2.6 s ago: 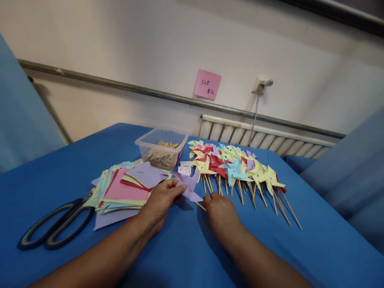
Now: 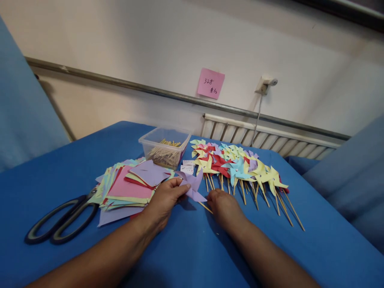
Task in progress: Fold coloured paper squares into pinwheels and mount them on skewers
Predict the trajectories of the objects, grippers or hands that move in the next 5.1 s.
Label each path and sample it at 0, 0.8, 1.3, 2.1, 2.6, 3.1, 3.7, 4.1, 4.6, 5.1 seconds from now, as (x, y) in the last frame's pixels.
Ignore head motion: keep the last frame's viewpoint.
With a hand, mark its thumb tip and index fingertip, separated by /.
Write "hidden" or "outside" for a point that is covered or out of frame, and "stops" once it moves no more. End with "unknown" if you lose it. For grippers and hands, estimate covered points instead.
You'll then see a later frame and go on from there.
right hand: (211, 200)/(209, 203) (213, 198)/(210, 202) (212, 201)/(212, 206) (213, 205)/(212, 208) (215, 208)/(212, 210) (211, 198)/(213, 201) (208, 189)/(211, 195) (208, 196)/(210, 192) (204, 196)/(207, 195) (207, 192)/(208, 196)

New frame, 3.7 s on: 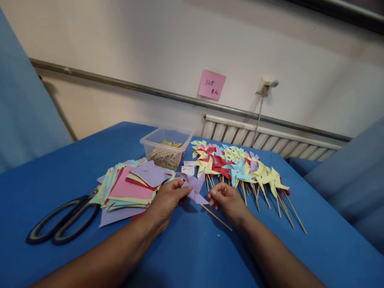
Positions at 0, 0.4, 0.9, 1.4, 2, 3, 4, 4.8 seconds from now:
purple paper pinwheel: (194, 186) (194, 186) (194, 187) (195, 187) (195, 187) (171, 163) (168, 166) (173, 167)
left hand: (194, 186)/(190, 191) (195, 187)/(190, 191) (194, 186)/(187, 192) (194, 186)/(189, 191) (194, 187)/(189, 191) (172, 165)/(166, 166) (171, 167)/(165, 168) (173, 169)/(167, 170)
right hand: (210, 190)/(212, 196) (209, 197)/(211, 193) (205, 197)/(208, 196) (208, 193)/(209, 197) (211, 191)/(212, 192) (202, 207)/(199, 209) (173, 193)/(172, 189) (173, 192)/(172, 193)

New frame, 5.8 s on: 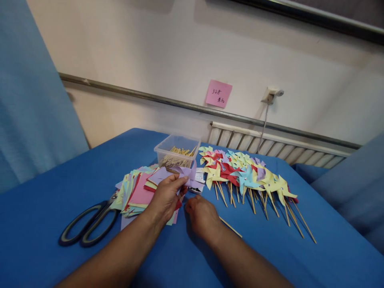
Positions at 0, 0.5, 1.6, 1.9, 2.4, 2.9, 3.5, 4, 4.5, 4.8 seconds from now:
right hand: (190, 208)/(188, 210) (197, 205)/(194, 206) (192, 205)/(190, 204) (194, 202)/(191, 202) (197, 203)/(193, 203) (195, 204)/(191, 204) (195, 206)/(190, 206) (198, 202)/(195, 202) (195, 207)/(191, 206) (195, 207)/(191, 206)

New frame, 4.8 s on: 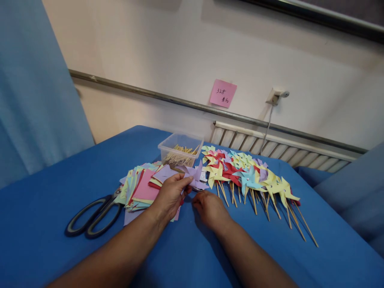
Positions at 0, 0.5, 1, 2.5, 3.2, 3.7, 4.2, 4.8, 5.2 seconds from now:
purple paper pinwheel: (194, 177) (194, 177) (195, 177) (207, 188) stops
left hand: (195, 177)/(191, 179) (195, 178)/(191, 180) (196, 178)/(191, 180) (210, 191)/(207, 192) stops
right hand: (197, 205)/(192, 203) (198, 204)/(194, 202) (199, 203)/(196, 200) (213, 195)/(210, 196) stops

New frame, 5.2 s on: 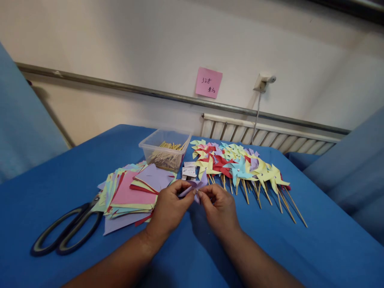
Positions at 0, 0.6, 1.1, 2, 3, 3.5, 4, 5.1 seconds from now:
purple paper pinwheel: (196, 187) (197, 187) (197, 189) (198, 188) (190, 188) (188, 189) (188, 188) (180, 176)
left hand: (196, 191)/(195, 189) (194, 193)/(198, 188) (195, 196)/(199, 190) (199, 191)/(196, 189) (195, 190)/(192, 195) (194, 189)/(192, 188) (191, 186)/(188, 189) (181, 176)/(176, 178)
right hand: (202, 193)/(199, 195) (202, 193)/(200, 198) (201, 193)/(202, 196) (199, 191)/(198, 189) (199, 196)/(195, 195) (200, 198)/(192, 192) (204, 199)/(193, 190) (204, 199)/(201, 194)

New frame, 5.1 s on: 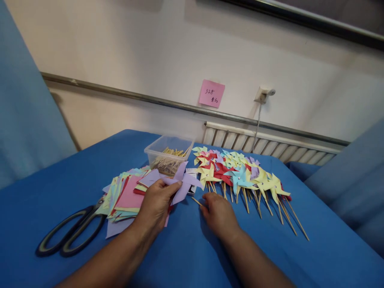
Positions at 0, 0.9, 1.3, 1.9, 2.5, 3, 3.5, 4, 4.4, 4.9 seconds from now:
purple paper pinwheel: (183, 182) (188, 187) (187, 187) (185, 189) (191, 192) stops
wooden skewer: (201, 205) (200, 201) (206, 210) (201, 236) (202, 236) (200, 236) (199, 234) stops
left hand: (184, 182)/(179, 183) (188, 188)/(185, 189) (187, 188)/(184, 193) (188, 188)/(184, 192) (193, 194)/(189, 194) (195, 195)/(190, 193) (195, 195)/(190, 194) (196, 195)/(190, 194) (196, 195)/(190, 195) (197, 195)/(191, 197)
right hand: (205, 206)/(202, 201) (212, 190)/(212, 191) (192, 215)/(187, 213) (192, 210)/(191, 199) (195, 201)/(192, 211) (194, 201)/(194, 212) stops

